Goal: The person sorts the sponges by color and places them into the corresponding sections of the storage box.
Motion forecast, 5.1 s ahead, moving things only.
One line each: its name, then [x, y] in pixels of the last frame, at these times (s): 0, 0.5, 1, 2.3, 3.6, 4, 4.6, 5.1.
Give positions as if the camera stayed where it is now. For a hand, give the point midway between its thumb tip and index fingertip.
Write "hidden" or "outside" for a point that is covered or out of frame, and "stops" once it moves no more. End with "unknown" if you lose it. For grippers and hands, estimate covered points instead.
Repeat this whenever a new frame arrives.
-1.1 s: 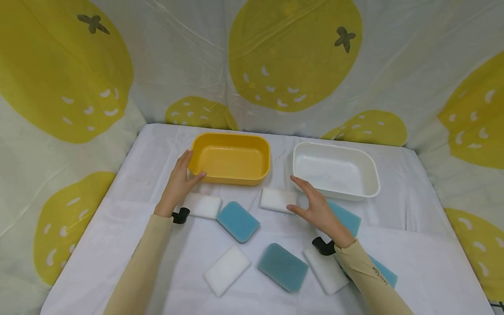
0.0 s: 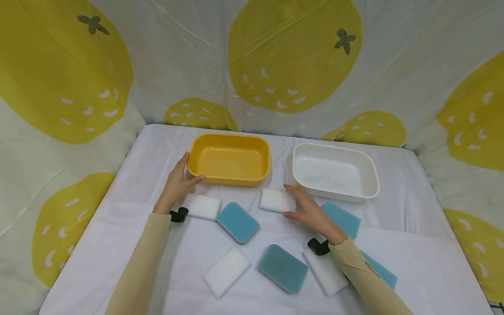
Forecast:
white rectangular sponge: [277, 201] [277, 201] [277, 201] [271, 187] [255, 164] [249, 162] [245, 162] [243, 163]
right hand: [289, 200] [290, 202] [290, 203] [284, 188] [267, 164] [261, 162] [256, 162] [253, 164]

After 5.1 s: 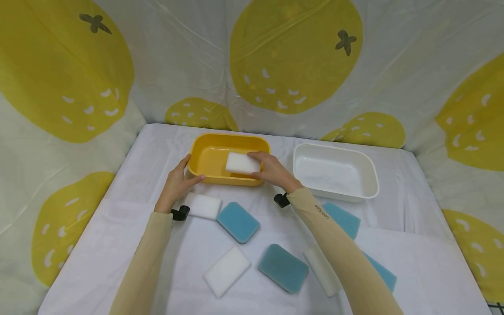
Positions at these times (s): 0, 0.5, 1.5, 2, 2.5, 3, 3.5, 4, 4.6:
right hand: [254, 165] [252, 166] [252, 166] [259, 160] [270, 160] [284, 166] [298, 174] [311, 183] [325, 198]

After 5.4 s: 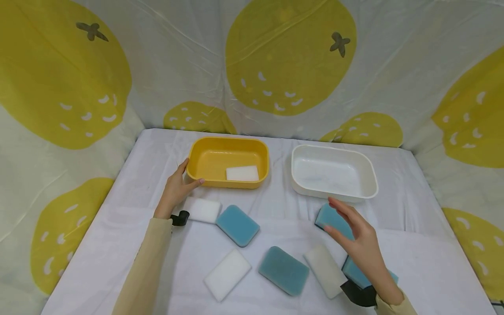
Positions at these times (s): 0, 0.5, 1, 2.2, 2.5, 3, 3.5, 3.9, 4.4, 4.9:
white rectangular sponge: [325, 271] [325, 271] [325, 271] [325, 271] [325, 271] [323, 266] [322, 265] [320, 257] [322, 240] [322, 229]
right hand: [335, 216] [335, 231] [336, 239] [332, 255] [329, 258] [326, 260] [326, 261] [325, 251] [327, 237] [326, 227]

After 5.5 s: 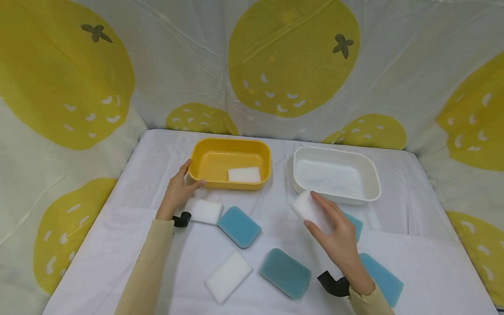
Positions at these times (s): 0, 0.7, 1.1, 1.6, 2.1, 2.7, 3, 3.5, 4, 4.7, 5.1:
white rectangular sponge: [311, 211] [299, 197] [294, 190] [283, 183] [274, 178] [268, 173] [266, 171] [260, 165] [253, 160] [247, 158] [244, 158]
right hand: [315, 209] [303, 195] [298, 188] [287, 182] [278, 177] [272, 170] [270, 168] [263, 162] [256, 158] [251, 156] [248, 157]

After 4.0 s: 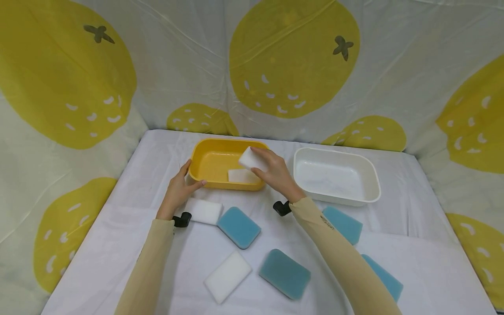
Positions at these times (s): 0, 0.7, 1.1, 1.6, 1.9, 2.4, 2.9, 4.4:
white rectangular sponge: [253, 160] [247, 158] [244, 158] [242, 161] [241, 163] [243, 170] [249, 171] [249, 171]
right hand: [256, 158] [251, 157] [248, 157] [245, 161] [245, 163] [246, 163] [258, 159] [275, 161]

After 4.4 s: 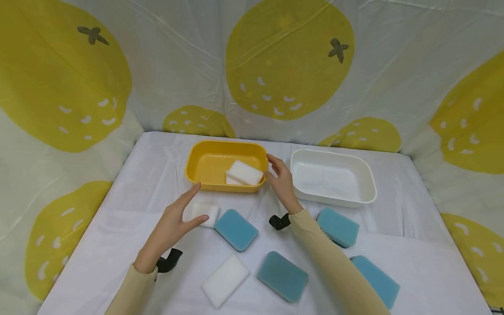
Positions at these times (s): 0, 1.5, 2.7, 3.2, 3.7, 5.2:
white rectangular sponge: [225, 281] [225, 281] [227, 279] [228, 280] [228, 279] [217, 212]
left hand: [208, 201] [224, 265] [229, 284] [231, 286] [229, 282] [218, 214]

